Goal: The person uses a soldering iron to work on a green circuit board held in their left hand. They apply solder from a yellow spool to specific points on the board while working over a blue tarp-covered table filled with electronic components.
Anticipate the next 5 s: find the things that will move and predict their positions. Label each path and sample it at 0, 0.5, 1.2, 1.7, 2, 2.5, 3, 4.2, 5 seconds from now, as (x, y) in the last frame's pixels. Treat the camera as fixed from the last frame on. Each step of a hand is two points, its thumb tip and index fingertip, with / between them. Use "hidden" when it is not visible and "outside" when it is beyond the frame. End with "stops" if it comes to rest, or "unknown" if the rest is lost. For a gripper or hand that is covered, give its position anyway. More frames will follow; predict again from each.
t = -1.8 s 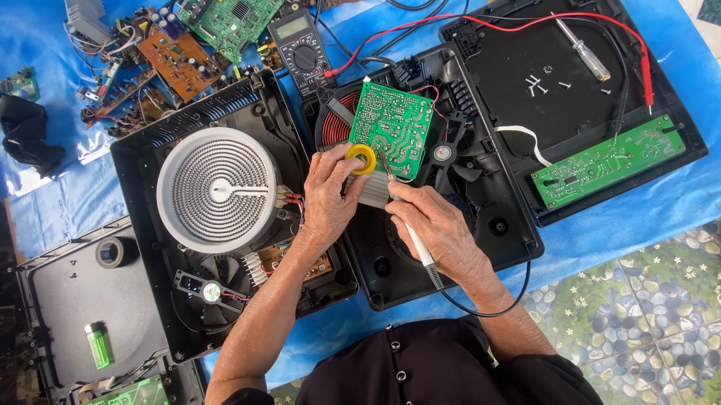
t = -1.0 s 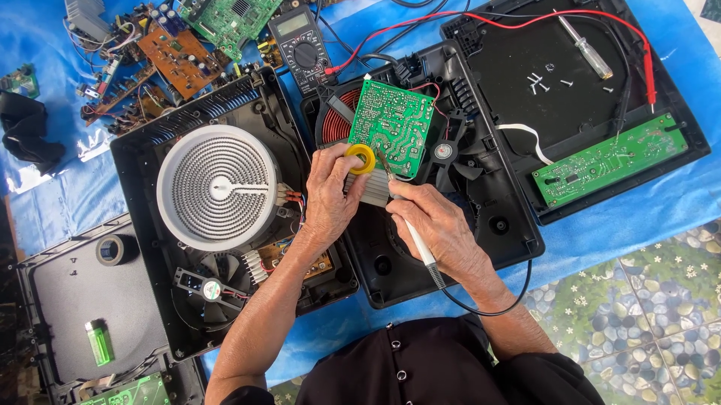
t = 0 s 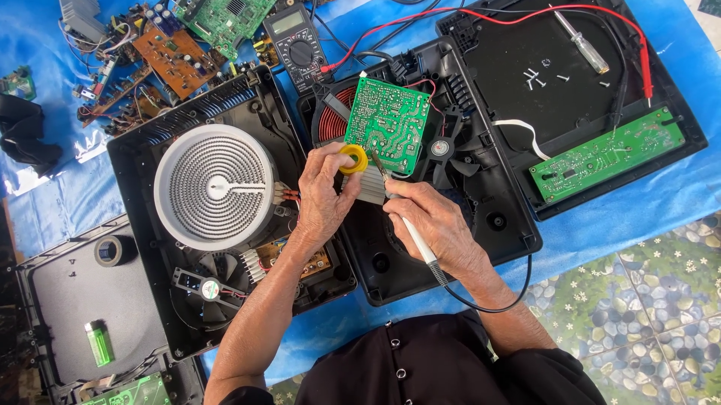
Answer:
white-handled soldering iron: (413, 232) (412, 231) (406, 223) (407, 224) (404, 224) (418, 219) (449, 203) (430, 209) (430, 212)
yellow solder spool: (353, 159) (346, 154) (349, 153) (347, 152) (346, 153) (349, 153) (370, 135) (376, 132) (376, 133)
left hand: (358, 171)/(349, 165) (353, 165)/(345, 160) (357, 164)/(349, 158) (354, 163)/(345, 157) (354, 163)/(346, 157) (356, 163)/(348, 158) (376, 146)/(371, 140) stops
right hand: (380, 208)/(380, 197) (381, 215)/(379, 203) (376, 216)/(375, 191) (378, 217)/(376, 191) (373, 213)/(374, 189) (389, 216)/(386, 198) (426, 184)/(421, 177) (407, 195)/(404, 183) (410, 195)/(404, 186)

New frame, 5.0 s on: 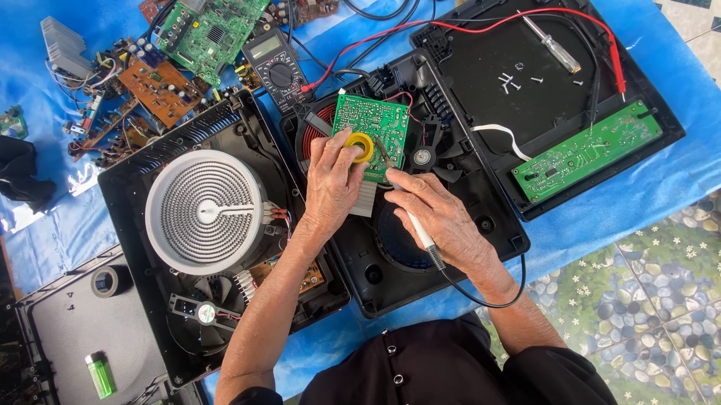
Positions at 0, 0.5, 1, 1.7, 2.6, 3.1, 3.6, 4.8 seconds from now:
white-handled soldering iron: (416, 222) (412, 223) (413, 220) (427, 219) (425, 217) (425, 219) (423, 218) (452, 138)
yellow solder spool: (358, 147) (358, 149) (355, 150) (365, 151) (372, 147) (369, 149) (370, 148) (337, 135)
left hand: (365, 159)/(359, 152) (364, 160)/(358, 154) (361, 161)/(355, 156) (370, 163)/(365, 153) (378, 160)/(368, 140) (375, 162)/(365, 143) (375, 161)/(365, 143) (341, 146)/(333, 127)
right hand: (395, 206)/(388, 198) (395, 207)/(387, 199) (397, 205)/(388, 199) (407, 200)/(402, 195) (407, 198)/(400, 196) (402, 199)/(399, 195) (403, 201)/(399, 199) (406, 119)/(408, 115)

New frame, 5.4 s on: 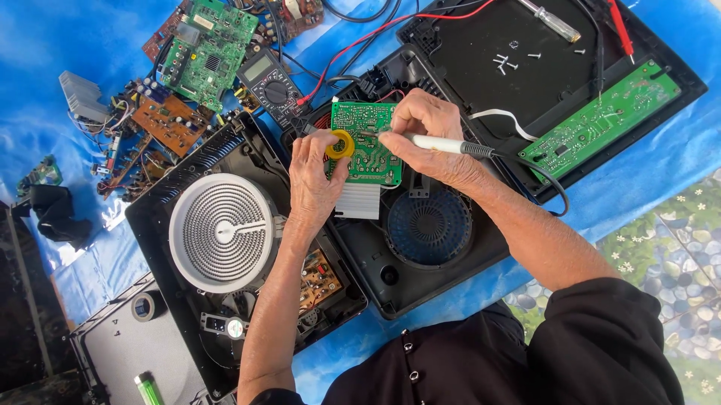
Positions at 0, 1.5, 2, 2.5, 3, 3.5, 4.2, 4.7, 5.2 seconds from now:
white-handled soldering iron: (430, 143) (425, 156) (423, 156) (423, 158) stops
left hand: (346, 157)/(336, 142) (349, 144)/(340, 136) stops
right hand: (381, 131)/(394, 130) (382, 133)/(383, 137) stops

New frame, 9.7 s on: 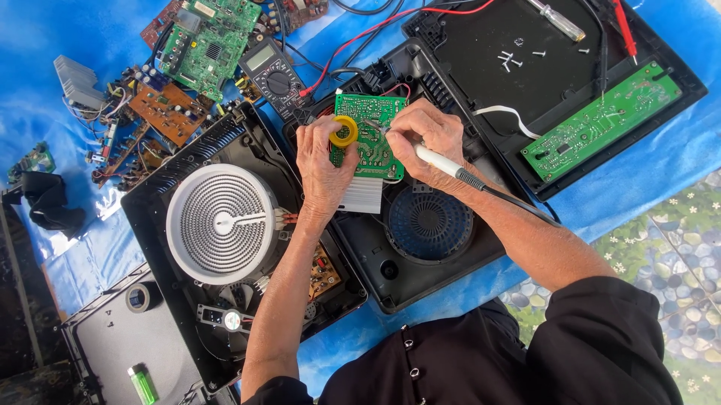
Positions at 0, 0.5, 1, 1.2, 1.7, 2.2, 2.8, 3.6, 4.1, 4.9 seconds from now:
white-handled soldering iron: (429, 156) (431, 156) (430, 157) (430, 156) (431, 157) (429, 158) (429, 156) (428, 159) (428, 159) (446, 143)
left hand: (354, 143)/(341, 127) (354, 142)/(341, 127) (354, 142)/(342, 128) (354, 142)/(341, 128) (353, 142)/(341, 128) (353, 142)/(342, 128) (353, 141)/(343, 127) (356, 142)/(344, 128) (355, 143)/(347, 128) (343, 145)/(331, 143)
right hand: (390, 129)/(394, 137) (391, 128)/(395, 137) (389, 130)/(393, 138) (390, 130)/(394, 138) (390, 131)/(394, 138) (389, 130)/(393, 139) (389, 129)/(393, 137) (386, 131)/(390, 139) (381, 134)/(386, 136) (407, 135)/(409, 130)

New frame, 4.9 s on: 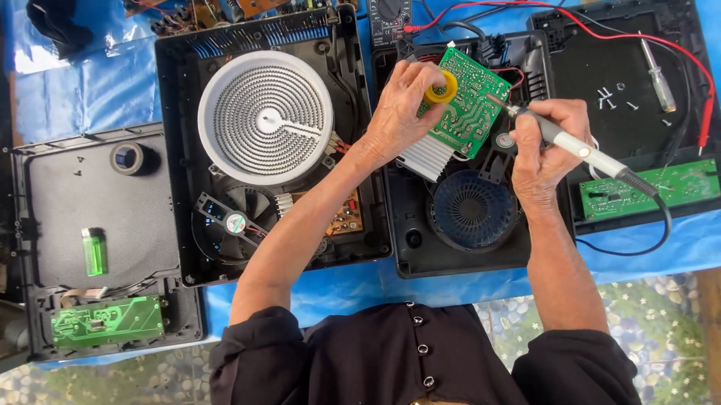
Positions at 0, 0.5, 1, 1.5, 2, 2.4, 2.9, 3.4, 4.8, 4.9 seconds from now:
white-handled soldering iron: (567, 139) (531, 147) (517, 161) (511, 163) (514, 164) (512, 165) (564, 157) (630, 111) (641, 64) (639, 66)
yellow solder spool: (439, 87) (435, 99) (436, 99) (436, 99) (436, 100) (436, 100) (439, 98) (440, 99) (490, 75) (490, 74)
left hand: (438, 99)/(439, 89) (430, 105)/(435, 101) (433, 105)/(438, 100) (437, 115)/(437, 105) (436, 115)/(436, 107) (436, 115)/(435, 107) (438, 112)/(438, 104) (439, 111)/(437, 104) (476, 87)/(499, 72) (478, 88)/(499, 73)
right hand: (530, 115)/(533, 112) (494, 122)/(495, 119) (491, 124)/(489, 132) (482, 121)/(486, 129) (489, 121)/(501, 138) (486, 122)/(498, 138) (557, 135)/(638, 72) (619, 66)/(617, 56) (648, 22)/(615, 27) (634, 26)/(601, 34)

